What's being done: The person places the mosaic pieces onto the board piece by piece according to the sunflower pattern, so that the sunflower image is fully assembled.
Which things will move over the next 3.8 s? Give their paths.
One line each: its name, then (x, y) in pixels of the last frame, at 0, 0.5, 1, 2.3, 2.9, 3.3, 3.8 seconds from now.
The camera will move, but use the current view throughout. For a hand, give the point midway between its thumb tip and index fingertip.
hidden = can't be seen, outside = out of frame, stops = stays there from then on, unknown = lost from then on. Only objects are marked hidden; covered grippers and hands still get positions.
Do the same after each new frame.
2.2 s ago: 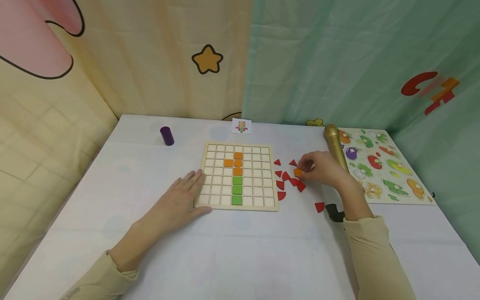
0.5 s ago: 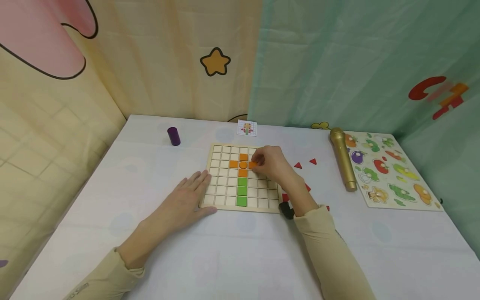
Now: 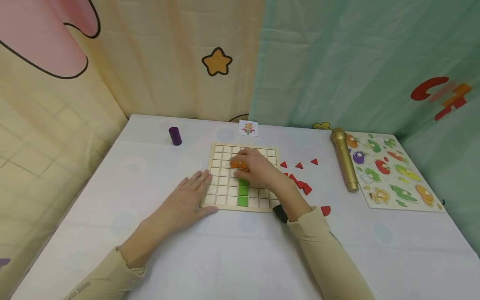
red quarter-circle tile: (292, 178) (292, 178) hidden (292, 178) (286, 175) (267, 177) (260, 181)
right hand: (232, 169) (232, 168) (253, 160) (289, 180) (281, 176) (263, 178) (255, 184)

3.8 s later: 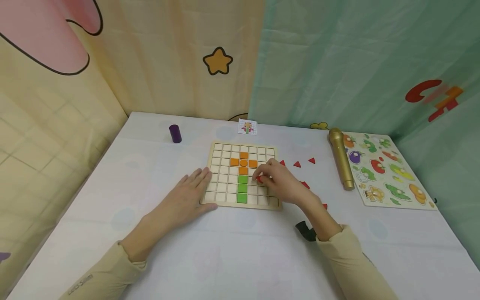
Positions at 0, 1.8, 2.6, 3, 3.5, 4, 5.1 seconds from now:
red quarter-circle tile: (259, 178) (252, 189) stops
red quarter-circle tile: (306, 186) (306, 186) (307, 176) (301, 176) (299, 178) (258, 177) (232, 185)
right hand: (254, 181) (283, 172) (300, 187) (293, 185) (295, 184) (252, 182) (227, 191)

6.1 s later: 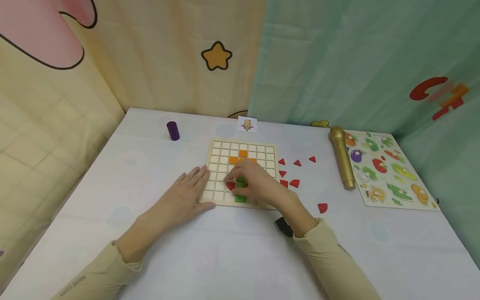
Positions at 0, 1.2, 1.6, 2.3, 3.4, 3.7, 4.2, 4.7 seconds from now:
red quarter-circle tile: (295, 182) (295, 182) (294, 182) (293, 176) (252, 179) stops
right hand: (227, 187) (283, 171) (292, 184) (292, 179) (251, 180) (250, 185) (259, 178) (284, 186)

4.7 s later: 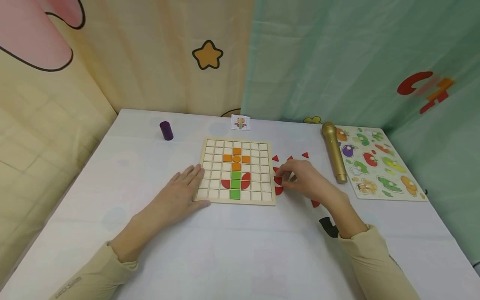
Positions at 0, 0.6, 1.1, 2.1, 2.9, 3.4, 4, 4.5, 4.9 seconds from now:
red quarter-circle tile: (277, 180) (277, 180) (279, 183) (261, 173) (255, 176) stops
red quarter-circle tile: (279, 191) (279, 191) (279, 191) (279, 191) (279, 191) (279, 191) (280, 195) (283, 191) (260, 172)
right hand: (277, 182) (276, 184) (278, 186) (259, 178) (254, 179) (272, 178) (278, 198) (279, 195) (252, 179)

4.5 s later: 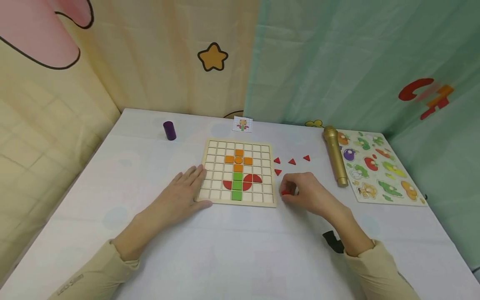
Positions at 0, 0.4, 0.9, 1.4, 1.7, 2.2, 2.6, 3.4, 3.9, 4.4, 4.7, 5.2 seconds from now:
red quarter-circle tile: (285, 193) (262, 173) (231, 170) (228, 175) stops
right hand: (281, 196) (254, 180) (226, 174) (221, 176) (221, 178) (222, 178) (223, 178) (221, 181) (250, 158) (285, 170) (304, 188) (310, 202)

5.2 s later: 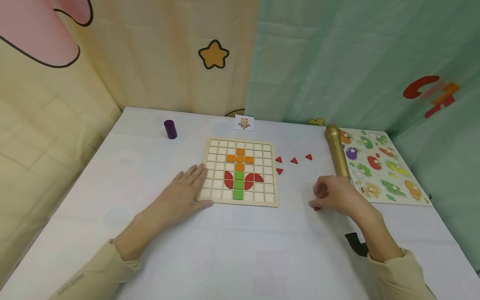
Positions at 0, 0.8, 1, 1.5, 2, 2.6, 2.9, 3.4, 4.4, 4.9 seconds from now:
red quarter-circle tile: (318, 205) (301, 179) (278, 172) (232, 167) (219, 172) stops
right hand: (312, 202) (291, 186) (270, 181) (227, 171) (216, 174) (219, 176) (219, 177) (214, 179) (237, 164) (275, 156)

